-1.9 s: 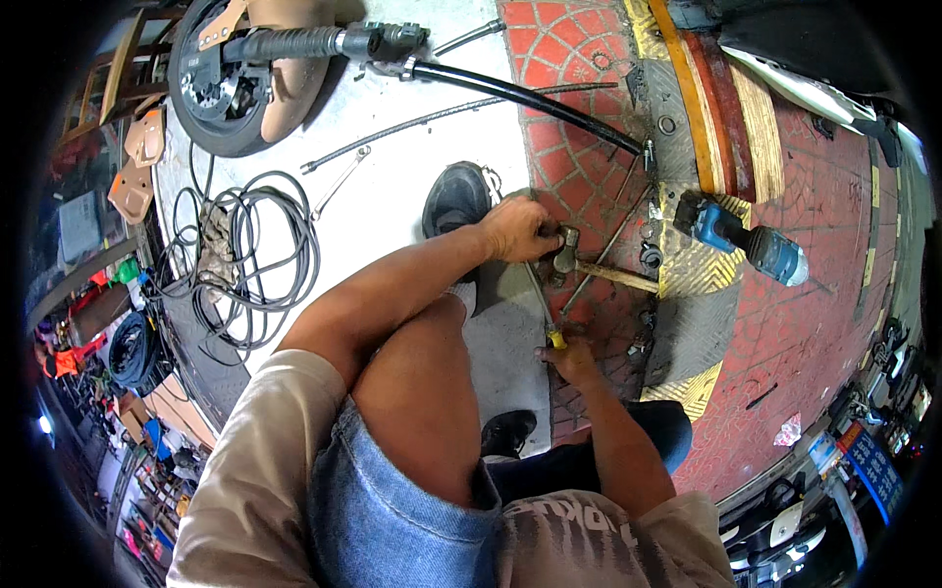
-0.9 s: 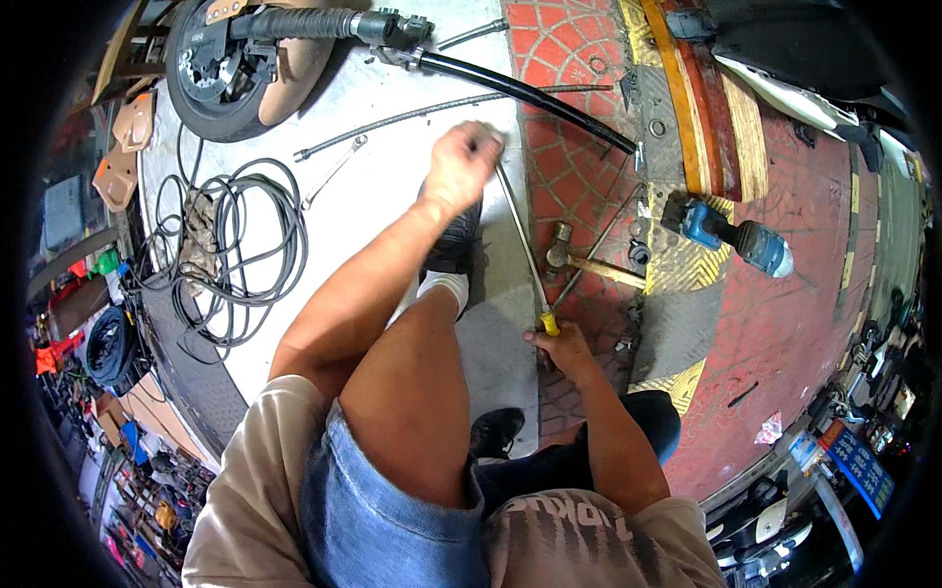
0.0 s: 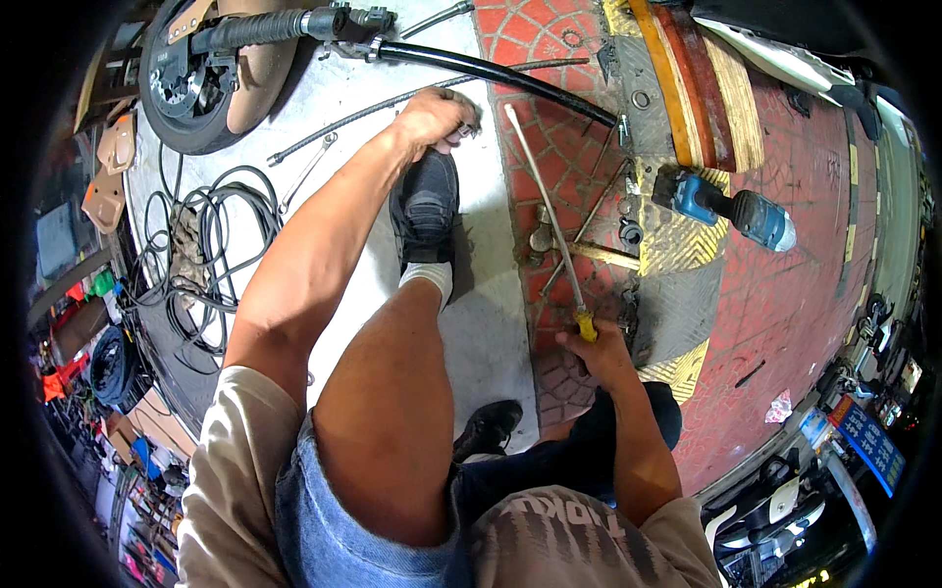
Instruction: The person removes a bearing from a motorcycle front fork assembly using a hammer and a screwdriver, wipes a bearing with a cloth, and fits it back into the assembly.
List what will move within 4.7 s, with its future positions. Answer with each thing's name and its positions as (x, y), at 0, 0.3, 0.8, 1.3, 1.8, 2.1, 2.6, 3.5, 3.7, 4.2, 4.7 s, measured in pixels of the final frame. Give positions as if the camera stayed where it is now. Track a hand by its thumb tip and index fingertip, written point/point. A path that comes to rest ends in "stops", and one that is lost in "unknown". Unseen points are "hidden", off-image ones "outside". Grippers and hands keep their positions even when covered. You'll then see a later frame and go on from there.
long yellow-handled screwdriver: (555, 225) (528, 233) (525, 227) (524, 229) (523, 218) (525, 206) (513, 224) (515, 239) (526, 247) (550, 264) (578, 274)
steel bearing ring: (465, 128) (453, 107) (456, 105) (462, 105) (460, 97) (451, 88) (439, 105) (436, 128) (433, 138) hidden hidden
left hand: (473, 114)/(475, 116) (462, 85)/(466, 95) (460, 86)/(478, 95) (462, 84)/(477, 88) (463, 74)/(477, 79) (444, 57)/(462, 68) (435, 60)/(444, 80) (430, 95)/(445, 127) (429, 108)/(443, 141) (447, 138)/(445, 167) (476, 172)/(457, 185)
right hand: (559, 336)/(570, 340) (550, 355)/(564, 351) (547, 357)/(562, 355) (547, 359)/(559, 354) (540, 356)/(552, 354) (547, 321)/(569, 313) (528, 342)/(546, 333) (552, 367)/(566, 368) (578, 370)/(595, 376) (620, 382)/(642, 387) (662, 386)/(672, 382)

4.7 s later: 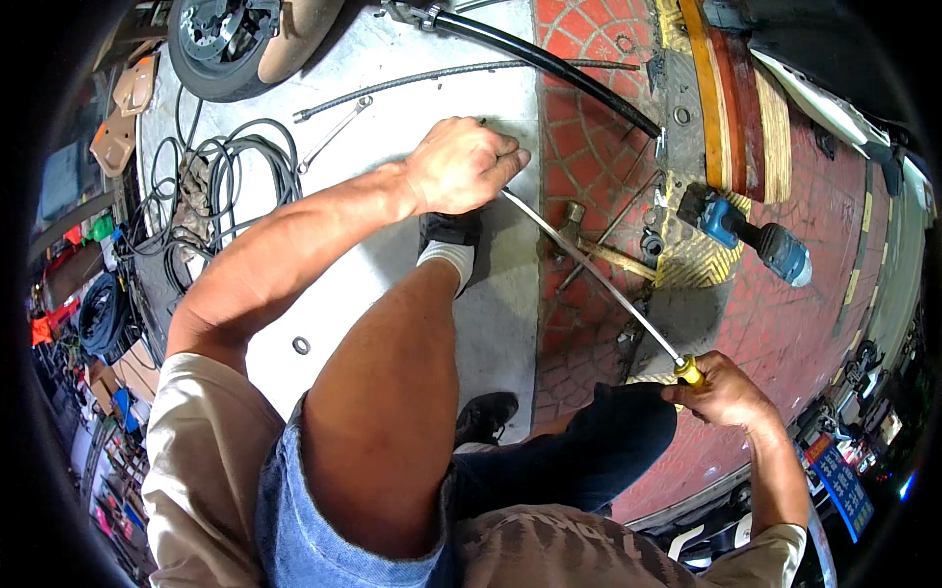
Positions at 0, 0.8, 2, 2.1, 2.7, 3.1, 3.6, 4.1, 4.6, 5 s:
long yellow-handled screwdriver: (601, 276) (653, 314) (614, 271) (609, 267) (592, 246) (764, 259) (620, 113) (612, 120) (536, 115) (592, 111)
steel bearing ring: hidden hidden (507, 162) (507, 163) (504, 107) (501, 101) (563, 179) (590, 221) (585, 246) (606, 253)
left hand: (520, 159)/(497, 169) (567, 226)/(534, 218) (512, 125)/(513, 167) (513, 117)/(516, 159) (492, 75)/(522, 100) (487, 70)/(519, 87) (569, 139)/(586, 179) (599, 189)/(599, 222) (593, 218)/(589, 246) (603, 221)/(593, 241)
right hand: (667, 399)/(676, 396) (730, 419)/(754, 415) (710, 371)/(709, 363) (699, 378)/(699, 373) (641, 368)/(658, 371) (659, 335)/(657, 346) (572, 243)/(602, 223) (591, 258)/(626, 215) (608, 270)/(623, 244) (625, 273)/(641, 247)

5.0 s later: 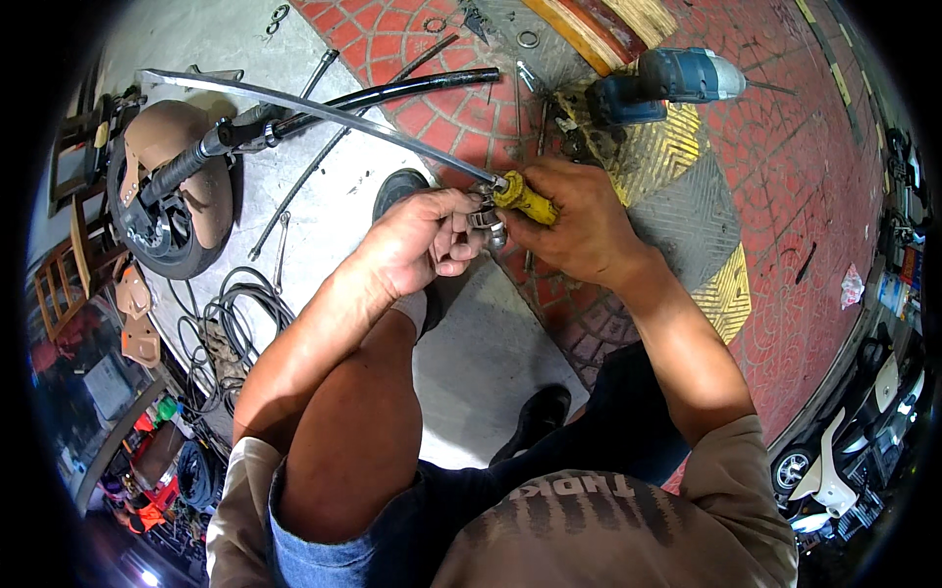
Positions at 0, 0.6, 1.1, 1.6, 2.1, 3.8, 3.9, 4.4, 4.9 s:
long yellow-handled screwdriver: (361, 125) (358, 97) (482, 49) (466, 58) (497, 63) (452, 70) (439, 73) (359, 97) (334, 105)
steel bearing ring: (484, 216) (484, 223) (484, 210) (472, 215) (459, 197) (454, 167) (452, 167) (444, 159) (439, 147)
left hand: (469, 190)/(472, 213) (476, 219)/(473, 244) (467, 197)/(482, 226) (476, 212)/(489, 222) (455, 180)/(480, 200) (444, 164)/(477, 165) (440, 158)/(466, 156) (439, 162)/(464, 156) (425, 151)/(453, 146)
right hand: (508, 221)/(508, 188) (506, 204)/(509, 181) (502, 171)/(501, 174) (504, 174)/(508, 167) (521, 166)/(525, 162) (479, 196)/(498, 164) (474, 204)/(489, 168) (454, 225)/(455, 181) (448, 233)/(446, 150)

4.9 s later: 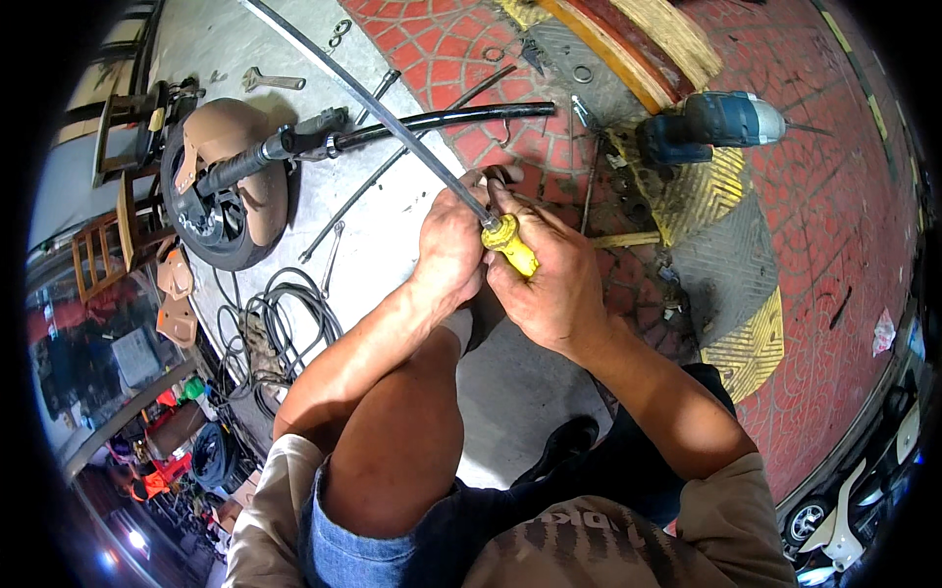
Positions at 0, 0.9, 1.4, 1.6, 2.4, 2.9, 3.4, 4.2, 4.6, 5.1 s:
long yellow-handled screwdriver: (395, 125) (510, 196) (344, 228) stops
steel bearing ring: (496, 178) (402, 177) (473, 195) (506, 176) (554, 112) (445, 122) (345, 143) stops
left hand: (482, 180)/(509, 177) (406, 177)/(438, 157) (473, 187)/(482, 203) (507, 180)/(505, 192) (382, 246)/(392, 255) (385, 214)/(397, 225) (376, 234)/(387, 244) (382, 206)/(394, 208) (517, 177)/(512, 163) (441, 162)/(458, 180)
right hand: (499, 260)/(503, 182) (542, 236)/(540, 210) (472, 215)/(476, 172) (501, 199)/(507, 164) (560, 102)/(559, 114) (452, 111)/(453, 125) (353, 137)/(356, 143) (380, 144)/(387, 158) (593, 257)/(603, 257) (587, 252)/(595, 242)

